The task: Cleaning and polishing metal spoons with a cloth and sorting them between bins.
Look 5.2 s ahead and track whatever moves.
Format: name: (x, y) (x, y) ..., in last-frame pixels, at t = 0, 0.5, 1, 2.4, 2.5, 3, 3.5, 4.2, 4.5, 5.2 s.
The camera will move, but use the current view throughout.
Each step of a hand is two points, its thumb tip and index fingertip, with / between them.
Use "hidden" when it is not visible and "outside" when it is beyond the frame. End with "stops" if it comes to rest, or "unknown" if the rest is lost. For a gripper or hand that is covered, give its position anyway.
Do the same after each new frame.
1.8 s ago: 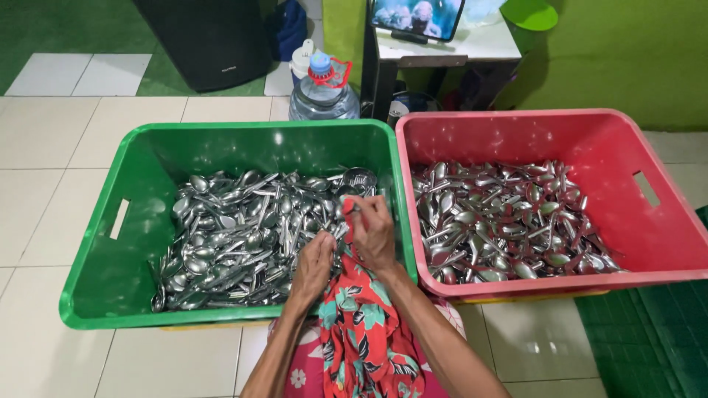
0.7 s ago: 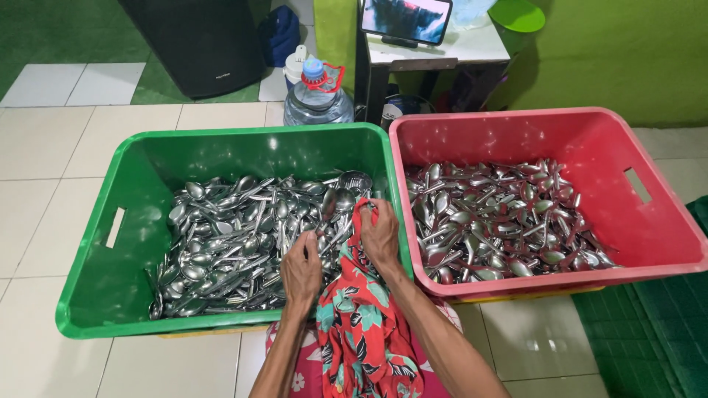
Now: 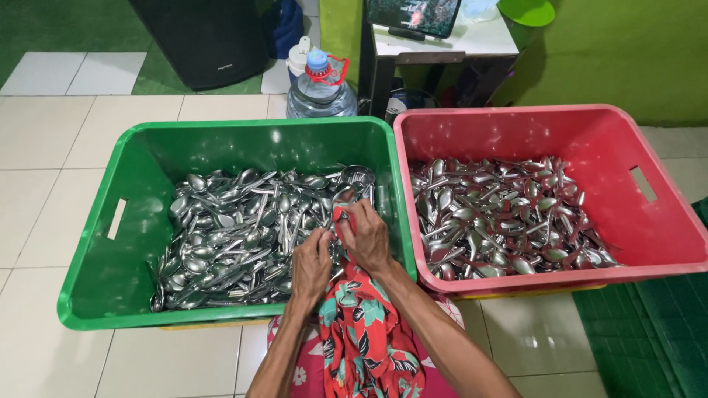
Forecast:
red floral cloth: (365, 323) (366, 323) (362, 312) (362, 318) (362, 316) (361, 318) (360, 309) (356, 306) stops
metal spoon: (340, 210) (341, 226) (343, 219) (332, 200) (325, 196) (339, 199) (353, 196) (331, 203) (309, 218) (304, 222)
left hand: (325, 234)/(334, 242) (330, 241)/(341, 251) (329, 241)/(340, 252) (336, 231)/(344, 246) (327, 228)/(339, 244) (333, 230)/(342, 250) (342, 244)/(327, 219) (333, 219)/(327, 210) (297, 199)/(301, 227) (284, 197)/(290, 216)
right hand: (344, 218)/(341, 211) (348, 216)/(345, 213) (368, 204)/(367, 193) (350, 220)/(339, 214) (357, 221)/(351, 215) (348, 218)/(343, 208) (356, 206)/(361, 199) (333, 224)/(335, 212) (325, 241)/(319, 245) (328, 242)/(325, 251)

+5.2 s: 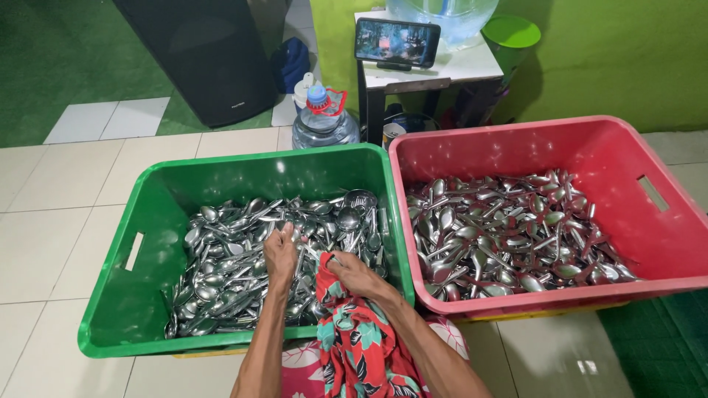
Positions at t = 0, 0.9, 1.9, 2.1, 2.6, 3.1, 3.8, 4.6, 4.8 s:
red floral cloth: (360, 334) (360, 350) (366, 345) (369, 341) (365, 339) (365, 349) (368, 350) (369, 340) (373, 341)
metal spoon: (309, 249) (328, 247) (302, 220) (326, 228) (302, 263) (296, 262) hidden hidden hidden
metal spoon: hidden hidden hidden hidden hidden hidden hidden (294, 254) (277, 244)
left hand: (290, 225)/(297, 243) (320, 223)/(322, 235) (307, 230)/(323, 233) (316, 244)/(330, 253) (309, 276)/(317, 281) (286, 274)/(298, 272) (302, 247)/(303, 245) (293, 270)/(293, 268) (280, 250)/(280, 252)
right hand: (332, 267)/(329, 276) (329, 264)/(326, 252) (343, 267)/(333, 263) (357, 247)/(353, 227) (361, 238)/(356, 227) (344, 257)/(340, 250) (361, 243)/(364, 231) (357, 240)/(359, 239) (371, 236)/(371, 240)

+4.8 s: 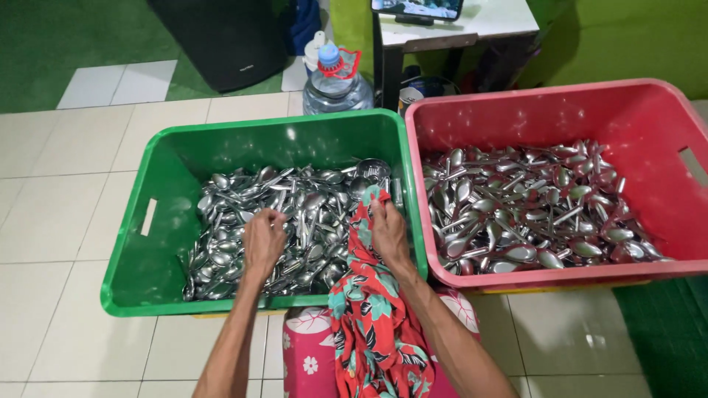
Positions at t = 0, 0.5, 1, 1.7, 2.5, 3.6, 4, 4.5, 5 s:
red floral cloth: (375, 310) (369, 309) (371, 319) (372, 314) (371, 315) (370, 323) stops
metal spoon: (279, 212) (338, 228) (336, 219) (342, 231) (336, 226) (332, 230) (336, 231) (338, 243) (327, 230)
left hand: (281, 219)/(281, 221) (331, 234)/(336, 238) (324, 243)/(327, 249) (319, 252)/(328, 252) (319, 251)/(328, 251) (327, 230)/(324, 225) (328, 234)/(333, 237) (329, 244)/(335, 249) (323, 234)/(322, 238)
right hand: (375, 206)/(375, 210) (358, 210)/(362, 189) (363, 210)/(355, 199) (366, 210)/(362, 202) (360, 209)/(354, 201) (346, 222)/(350, 222) (347, 218)/(346, 229) (343, 219)/(335, 208) (332, 230)/(324, 218)

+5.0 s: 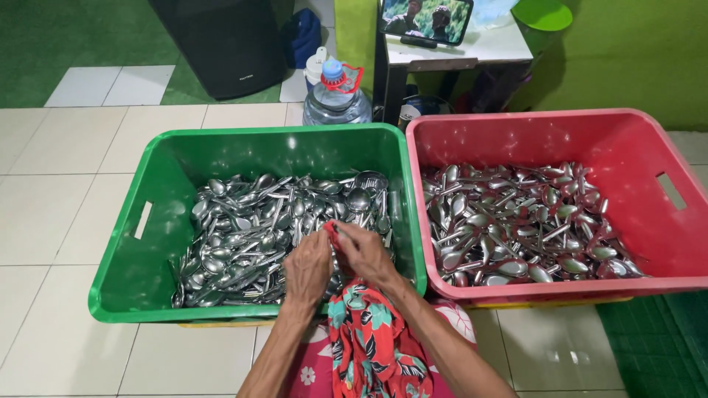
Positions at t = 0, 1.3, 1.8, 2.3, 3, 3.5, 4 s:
metal spoon: (331, 238) (308, 238) (301, 242) (315, 241) (340, 238) (329, 241) (310, 245)
left hand: (326, 241)/(324, 245) (300, 234)/(298, 237) (285, 233)/(284, 234) (302, 225)/(318, 224) (332, 250)/(341, 260) (324, 250)/(337, 247) (302, 250)/(301, 239)
right hand: (337, 237)/(329, 225) (329, 260)/(330, 260) (327, 264)/(327, 259) (326, 259)/(328, 252) (349, 231)/(348, 221) (337, 242)/(329, 235) (338, 257)/(337, 253)

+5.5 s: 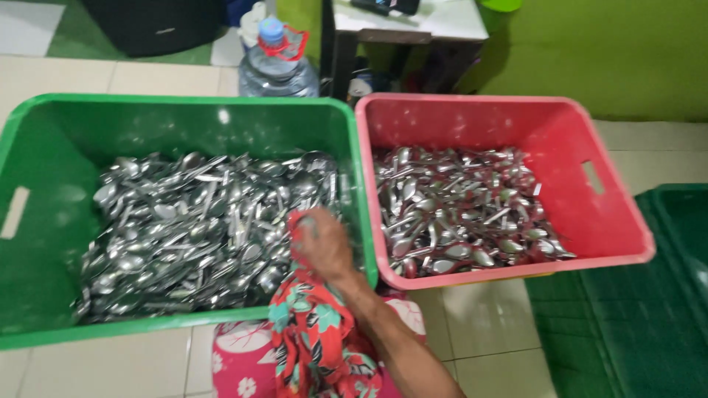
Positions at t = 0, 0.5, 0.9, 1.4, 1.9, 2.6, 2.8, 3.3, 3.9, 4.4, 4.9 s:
red floral cloth: (317, 323) (323, 317) (325, 311) (326, 313) (328, 319) (328, 325) (328, 325) (328, 328) (331, 338) (332, 329) (328, 322)
metal spoon: hidden hidden hidden (215, 216) (247, 205) (272, 222) (262, 222) (273, 196) (298, 228) stops
right hand: (302, 232)/(299, 222) (325, 214)/(324, 204) (322, 216)/(321, 206) (323, 216)/(322, 205) (305, 217)/(302, 207) (290, 244)/(283, 243) (290, 249)/(283, 249) (295, 240)/(290, 232) (314, 223)/(310, 209) (318, 216)/(317, 208) (325, 213)/(322, 201)

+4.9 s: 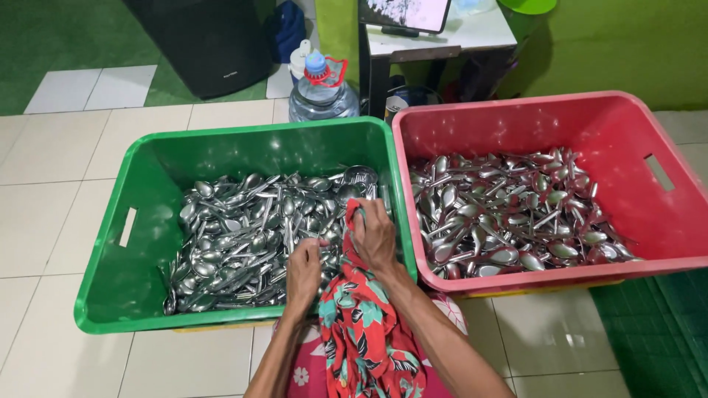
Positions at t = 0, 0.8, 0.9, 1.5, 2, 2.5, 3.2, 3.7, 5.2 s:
metal spoon: (334, 234) (325, 225) (328, 226) (318, 221) (327, 225) (319, 228) (302, 236) (299, 238) (325, 240)
left hand: (315, 247)/(331, 250) (315, 246)/(328, 241) (318, 247)/(328, 239) (317, 246)/(323, 246) (326, 245)/(338, 254) (319, 229)/(318, 223) (282, 228)/(291, 236) (279, 223)/(290, 234) (318, 250)/(324, 250)
right hand: (357, 215)/(353, 204) (360, 217)/(352, 203) (359, 216)/(350, 200) (354, 213)/(353, 219) (346, 223)/(337, 234) (322, 239)/(325, 242) (323, 256)/(325, 257) (323, 258)/(325, 255) (338, 225)/(331, 222)

